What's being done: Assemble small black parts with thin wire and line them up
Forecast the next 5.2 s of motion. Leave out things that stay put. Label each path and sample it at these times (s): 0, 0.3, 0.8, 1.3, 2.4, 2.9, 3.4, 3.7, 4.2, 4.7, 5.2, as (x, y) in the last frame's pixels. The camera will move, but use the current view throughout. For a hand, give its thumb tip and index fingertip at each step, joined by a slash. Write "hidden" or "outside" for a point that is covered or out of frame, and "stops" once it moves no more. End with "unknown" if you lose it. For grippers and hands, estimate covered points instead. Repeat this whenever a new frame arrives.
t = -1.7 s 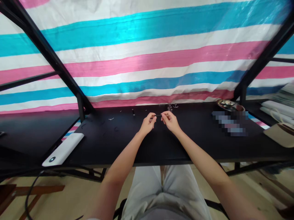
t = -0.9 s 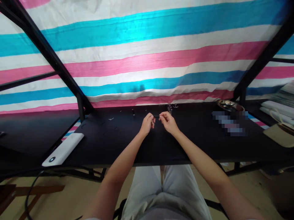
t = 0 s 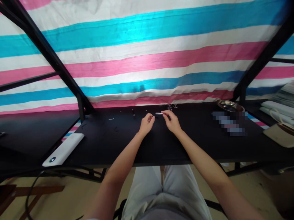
small black cylindrical part: (153, 116) (155, 117) (158, 118) (159, 119) (166, 117) stops
small translucent sleeve: (158, 114) (158, 116) hidden hidden hidden (170, 116) stops
left hand: (154, 117)/(152, 120) (156, 119)/(155, 120) (157, 119)/(156, 120) (158, 121)/(158, 121) (157, 122)/(158, 122) (158, 122)/(158, 123) (157, 122)/(158, 123) (151, 117)/(152, 117) unknown
right hand: (164, 115)/(161, 113) (160, 119)/(156, 116) (158, 121)/(158, 120) (159, 121)/(159, 122) (166, 116)/(167, 118) (168, 117)/(169, 117) (170, 117)/(170, 117) (170, 118)/(171, 118) (170, 119)/(171, 118) (175, 121)/(174, 119) (176, 120)/(174, 117)

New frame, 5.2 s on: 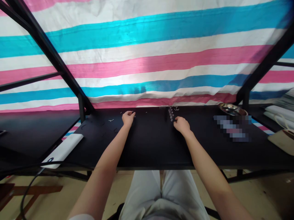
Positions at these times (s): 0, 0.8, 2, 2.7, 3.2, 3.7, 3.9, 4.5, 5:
small black cylindrical part: (132, 113) (155, 120) (155, 121) (154, 121) (153, 121) (153, 121) (150, 119) (154, 122) (164, 121)
left hand: (135, 113)/(133, 112) (155, 122)/(154, 119) (154, 121)/(154, 122) (152, 118)/(150, 126) (150, 117)/(149, 125) (151, 118)/(149, 124) (148, 116)/(146, 123) (152, 119)/(152, 125) (154, 120)/(154, 126)
right hand: (176, 122)/(175, 120) (162, 120)/(161, 122) (160, 121)/(161, 124) (160, 122)/(159, 123) (160, 122)/(159, 121) (159, 123)/(157, 121) (162, 121)/(159, 119) (156, 125)/(154, 124) (163, 122)/(165, 124)

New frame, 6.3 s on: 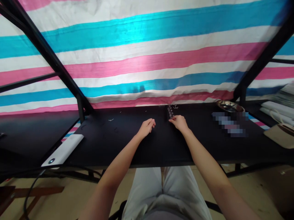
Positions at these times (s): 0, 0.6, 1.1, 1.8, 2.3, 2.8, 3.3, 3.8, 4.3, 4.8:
small black cylindrical part: (166, 120) (166, 120) (166, 120) (166, 118) (156, 119) (154, 118) (157, 118) stops
small translucent sleeve: (171, 120) (172, 121) (172, 120) (172, 121) (172, 120) (171, 120) (164, 120) (162, 119) stops
left hand: (154, 120)/(154, 125) (155, 121)/(155, 127) (163, 125)/(162, 127) (167, 121)/(168, 117) (157, 120)/(158, 117) stops
right hand: (170, 120)/(171, 121) (173, 123)/(174, 122) (175, 122)/(174, 122) (173, 123)/(173, 121) (171, 122)/(173, 121) (171, 121)/(172, 121) (165, 123)/(164, 123) (164, 122)/(162, 123) (164, 120)/(161, 116) (165, 119)/(160, 112)

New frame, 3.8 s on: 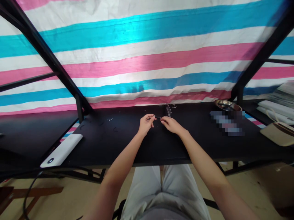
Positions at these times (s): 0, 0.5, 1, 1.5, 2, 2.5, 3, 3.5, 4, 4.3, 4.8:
small black cylindrical part: hidden hidden hidden hidden hidden hidden hidden (165, 114) (154, 114) (146, 115) (152, 115)
small black cylindrical part: (157, 117) (156, 117) (157, 117) (156, 118) (144, 114) (134, 112) stops
small translucent sleeve: (170, 117) (170, 117) (170, 117) (170, 117) (170, 117) (170, 117) (170, 117) (170, 116) (169, 116) (169, 116) (159, 115)
left hand: (155, 117)/(154, 116) (154, 116)/(153, 116) (156, 117)/(154, 116) (158, 119)/(157, 117) (149, 116)/(147, 115) (136, 116)/(135, 115) (143, 121)/(140, 120) (164, 120)/(165, 111) (156, 115)/(156, 113) (148, 114)/(147, 114) (152, 116)/(151, 116)
right hand: (162, 122)/(160, 122) (162, 119)/(160, 115) (163, 118)/(158, 112) (161, 120)/(156, 114) (163, 119)/(159, 112) (163, 118)/(159, 113) (175, 112)/(175, 109) (170, 117)/(173, 116) (169, 117)/(171, 117) (169, 117)/(170, 118) (162, 119)/(159, 117)

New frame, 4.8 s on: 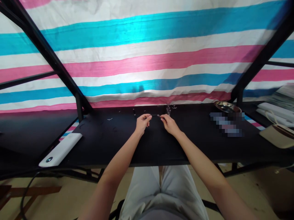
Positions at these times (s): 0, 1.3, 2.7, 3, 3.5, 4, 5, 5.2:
small black cylindrical part: (152, 116) (156, 117) (155, 118) (146, 118) (142, 115) (139, 112) stops
left hand: (152, 116)/(151, 116) (155, 118)/(154, 117) (156, 119)/(155, 117) (150, 119)/(149, 117) (144, 118)/(143, 117) (141, 114)/(140, 115) stops
right hand: (162, 119)/(159, 118) (161, 120)/(160, 109) (158, 127)/(157, 112) (161, 123)/(157, 112) (161, 123)/(157, 112) (162, 122)/(157, 112) (165, 119)/(161, 112) (166, 118)/(162, 111)

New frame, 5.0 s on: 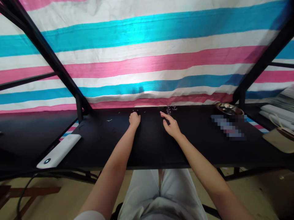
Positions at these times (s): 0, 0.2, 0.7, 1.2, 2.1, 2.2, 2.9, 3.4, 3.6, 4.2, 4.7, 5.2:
small black cylindrical part: hidden hidden (164, 115) (163, 114) (146, 118) (147, 118) (151, 117) (151, 118) stops
small translucent sleeve: (169, 116) (169, 116) (169, 116) (169, 115) (168, 116) (168, 116) (157, 117) (156, 120) (157, 120) (156, 121) (156, 121) hidden
left hand: (140, 116)/(138, 116) (140, 116)/(138, 117) (153, 116)/(152, 117) (163, 118)/(164, 113) (148, 119)/(148, 117) (148, 119)/(148, 118) (150, 117)/(148, 116) (149, 118)/(148, 117) (150, 118)/(149, 117) (151, 120)/(151, 119) (154, 122)/(153, 120) (154, 121)/(153, 121)
right hand: (165, 121)/(160, 114) (166, 120)/(162, 113) (176, 116)/(173, 112) (167, 123)/(167, 117) (165, 122)/(167, 117) (165, 122)/(167, 117) (160, 124)/(156, 120) (159, 125)/(156, 123) (159, 126)/(156, 123) (158, 126)/(154, 124) (157, 126)/(153, 122) (157, 128)/(151, 122)

